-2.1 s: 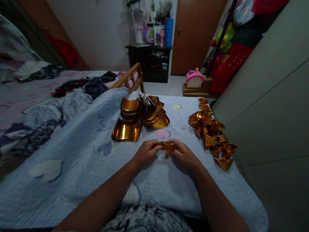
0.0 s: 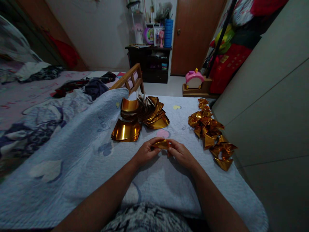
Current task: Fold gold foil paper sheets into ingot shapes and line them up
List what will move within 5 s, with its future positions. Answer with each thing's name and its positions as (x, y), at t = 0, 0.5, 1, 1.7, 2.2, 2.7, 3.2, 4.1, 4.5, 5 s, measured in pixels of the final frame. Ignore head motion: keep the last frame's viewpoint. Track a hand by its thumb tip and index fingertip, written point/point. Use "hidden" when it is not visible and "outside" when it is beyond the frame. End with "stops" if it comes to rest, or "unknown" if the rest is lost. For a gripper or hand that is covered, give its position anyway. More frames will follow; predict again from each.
left hand: (161, 150)/(164, 139) (161, 150)/(164, 140) (155, 155)/(164, 144) (158, 156)/(166, 145) (162, 152)/(161, 150) (161, 147)/(160, 146) (161, 149)/(163, 147) stops
right hand: (169, 149)/(162, 143) (169, 151)/(163, 142) (170, 144)/(164, 142) (167, 148)/(168, 147) (169, 147)/(171, 146) (167, 149)/(169, 149) (169, 148)/(168, 147) stops

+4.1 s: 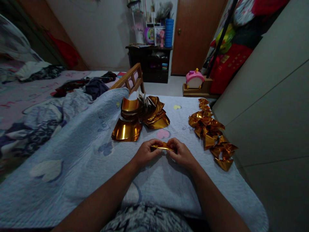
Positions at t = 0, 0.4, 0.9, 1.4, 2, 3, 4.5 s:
left hand: (163, 150)/(163, 146) (163, 150)/(164, 146) (163, 150)/(163, 145) (159, 147)/(163, 142) (158, 144)/(162, 139) (158, 143)/(161, 140) (158, 147)/(160, 142)
right hand: (167, 152)/(167, 148) (167, 151)/(167, 148) (167, 148)/(167, 148) (169, 149)/(168, 146) stops

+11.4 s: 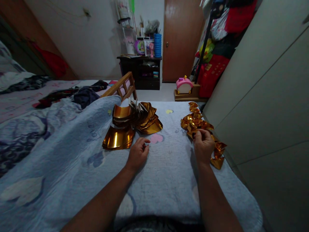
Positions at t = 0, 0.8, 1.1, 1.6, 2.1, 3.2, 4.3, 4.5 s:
folded gold foil ingot: hidden (192, 133) (193, 132) (187, 130) stops
gold foil sheet with white back: (119, 139) (119, 139) (119, 139) (119, 139) (119, 139) (119, 135) (120, 133) (122, 130)
left hand: (147, 146)/(150, 144) (148, 147)/(151, 145) (148, 147)/(151, 145) (148, 147)/(151, 146) (136, 142)/(137, 136) (132, 138)/(130, 140) (130, 136)/(126, 141) (127, 135)/(123, 140)

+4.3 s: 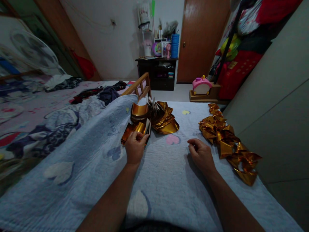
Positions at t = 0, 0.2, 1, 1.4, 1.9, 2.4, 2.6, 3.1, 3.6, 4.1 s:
gold foil sheet with white back: (138, 130) (140, 127) (175, 145) (177, 147) (176, 150) (182, 153) (181, 152) (180, 147) (177, 147) (174, 151)
left hand: (147, 134)/(143, 139) (144, 133)/(140, 137) (165, 154)/(169, 156) (170, 162)/(171, 162) (176, 168)/(174, 167) (174, 157)/(170, 146) (173, 154)/(165, 138) (172, 157)/(172, 141) (172, 155)/(169, 144) (172, 152)/(168, 153)
right hand: (190, 145)/(187, 143) (190, 145)/(186, 144) (190, 147)/(190, 133) (191, 145)/(186, 144) (182, 152)/(184, 134) (191, 147)/(186, 145) (191, 147)/(186, 144) (184, 154)/(183, 148) (184, 157)/(180, 156) (182, 154)/(180, 155)

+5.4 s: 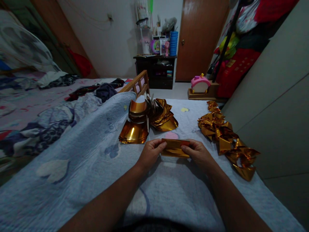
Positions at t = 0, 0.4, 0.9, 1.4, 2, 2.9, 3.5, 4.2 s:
left hand: (169, 144)/(171, 144) (169, 146)/(169, 146) (169, 146)/(170, 145) (169, 145)/(170, 145) (169, 145)/(169, 147) (169, 145)/(169, 147) (167, 145)/(164, 136) (166, 144)/(161, 139)
right hand: (180, 147)/(177, 145) (180, 145)/(178, 146) (181, 145)/(178, 146) (180, 145)/(177, 147) (180, 146)/(178, 147) (180, 146)/(178, 148) (178, 147)/(179, 152) (179, 147)/(179, 151)

